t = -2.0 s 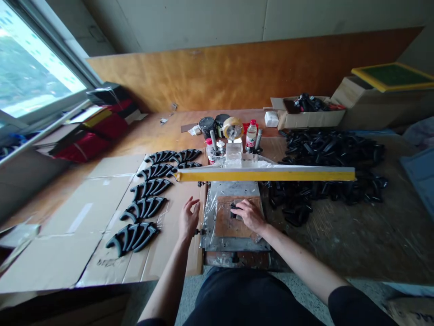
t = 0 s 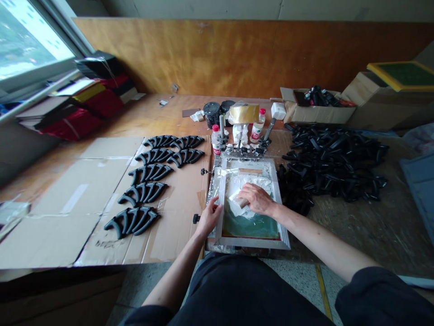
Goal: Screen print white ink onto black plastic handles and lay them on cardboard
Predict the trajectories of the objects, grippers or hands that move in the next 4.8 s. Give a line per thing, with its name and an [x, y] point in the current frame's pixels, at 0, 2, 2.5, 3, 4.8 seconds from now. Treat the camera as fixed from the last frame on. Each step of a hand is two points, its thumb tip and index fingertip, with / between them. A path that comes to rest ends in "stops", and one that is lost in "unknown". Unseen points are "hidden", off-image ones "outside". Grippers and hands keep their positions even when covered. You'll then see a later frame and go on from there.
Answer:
screen printing frame: [248, 203] [263, 162] [269, 157] [254, 204] [270, 160]
ink-covered squeegee: [239, 198] [247, 142] stops
black plastic handle: hidden [281, 193] [241, 200] hidden [244, 200]
left hand: [221, 205]/[220, 198] [200, 201]/[196, 206] [209, 155]/[218, 156] [218, 202]/[220, 197] [209, 158]/[219, 156]
right hand: [248, 200]/[241, 203] [282, 195]/[278, 195] [239, 201]/[242, 200] unknown

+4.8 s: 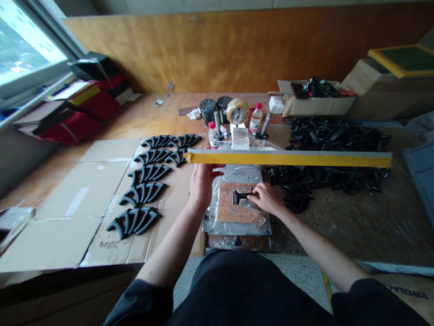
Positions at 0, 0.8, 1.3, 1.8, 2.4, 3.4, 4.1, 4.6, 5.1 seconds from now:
screen printing frame: [268, 155] [260, 154] [264, 151] [253, 198] [248, 199] hidden [264, 153] [264, 153] [255, 199]
ink-covered squeegee: [240, 139] [240, 139] [240, 139] [240, 139] [242, 201] [240, 139] stops
black plastic handle: [243, 197] hidden hidden [189, 203] stops
black plastic handle: hidden [279, 182] [240, 197] hidden hidden [245, 197] [184, 204] [184, 212] [184, 212]
right hand: [252, 193]/[257, 191] [283, 187]/[280, 184] [239, 198]/[242, 196] [276, 178]/[275, 176] [248, 197]/[247, 202] [268, 172]/[267, 176] unknown

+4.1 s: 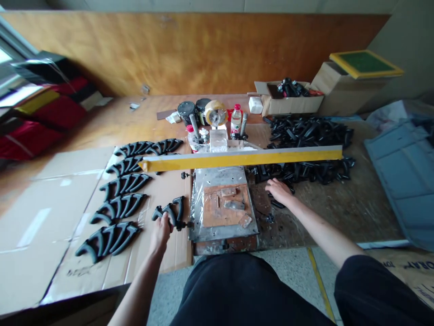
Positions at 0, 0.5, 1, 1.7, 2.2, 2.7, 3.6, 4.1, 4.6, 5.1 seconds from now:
screen printing frame: [234, 156] [234, 156] [232, 201] [233, 200] [234, 200] [247, 165] [240, 153] [245, 147] [238, 199] [235, 198]
ink-covered squeegee: [218, 140] [218, 140] [218, 140] [226, 212] [215, 191] [206, 144] [206, 144] [206, 144] [206, 144] [213, 199]
black plastic handle: hidden [223, 202] hidden hidden hidden [229, 199] [154, 229] stops
black plastic handle: hidden hidden hidden hidden hidden hidden [280, 201] [222, 202] hidden hidden
left hand: [172, 210]/[177, 219] [171, 191]/[175, 195] [189, 198]/[197, 194] [205, 210]/[202, 202] [204, 210]/[202, 202] [166, 166]/[186, 163] [164, 225]/[168, 239] [169, 165]/[183, 167] [194, 210]/[198, 203] [203, 215]/[201, 206]

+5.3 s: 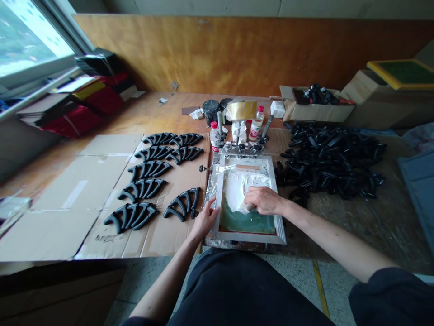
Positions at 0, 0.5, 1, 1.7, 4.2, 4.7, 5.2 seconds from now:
screen printing frame: [248, 198] [249, 199] [270, 149] [268, 155] stops
ink-covered squeegee: [248, 203] [240, 178] [244, 139] stops
black plastic handle: hidden hidden [244, 198] [168, 221] hidden hidden [172, 176]
left hand: [218, 207]/[216, 200] [218, 205]/[215, 197] [198, 151]/[213, 149] [176, 216]/[186, 221] unknown
right hand: [249, 202]/[246, 206] [238, 186]/[233, 178] [261, 183]/[263, 184] [194, 213]/[194, 212] [283, 154]/[287, 150] [299, 183]/[295, 182] [284, 188]/[283, 178]

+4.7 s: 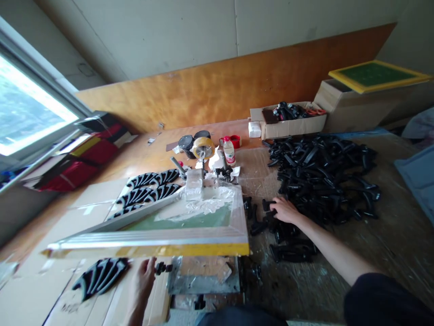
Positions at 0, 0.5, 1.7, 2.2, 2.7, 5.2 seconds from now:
screen printing frame: [180, 222] [180, 222] [180, 219] [197, 237] [207, 248] [207, 249]
ink-covered squeegee: [194, 185] [194, 185] [194, 185] [195, 214] [199, 260] [190, 212]
black plastic handle: [270, 211] [191, 262] [157, 270] hidden hidden [71, 302]
left hand: [155, 258]/[156, 265] [153, 249]/[158, 253] [110, 223]/[139, 222] unknown
right hand: [275, 213]/[272, 211] [234, 236]/[240, 219] [197, 258]/[195, 245] [200, 221]/[197, 207] [209, 253]/[202, 259] [238, 215]/[240, 211]

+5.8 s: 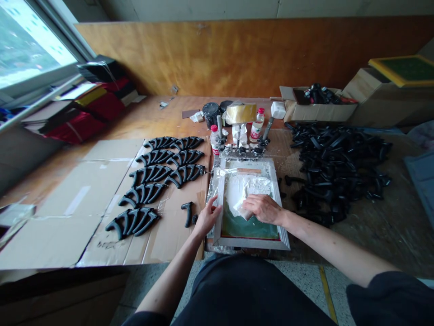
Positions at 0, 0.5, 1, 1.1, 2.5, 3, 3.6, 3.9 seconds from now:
screen printing frame: [249, 203] [250, 203] [265, 176] [272, 155] [271, 159] stops
ink-covered squeegee: [244, 210] [247, 206] [243, 142] stops
black plastic handle: hidden hidden [246, 202] [246, 202] hidden hidden [226, 222] [222, 232]
white tissue: hidden hidden hidden hidden [266, 143] [270, 141] [236, 196] [225, 210]
left hand: [221, 206]/[218, 197] [221, 205]/[217, 197] [205, 165]/[216, 164] [206, 159]/[215, 157] unknown
right hand: [251, 206]/[247, 209] [246, 206]/[242, 204] [279, 169]/[279, 172] [262, 189]/[265, 189] [275, 158]/[276, 161] [271, 138]/[268, 138] [244, 200]/[235, 196] [232, 224]/[218, 221]

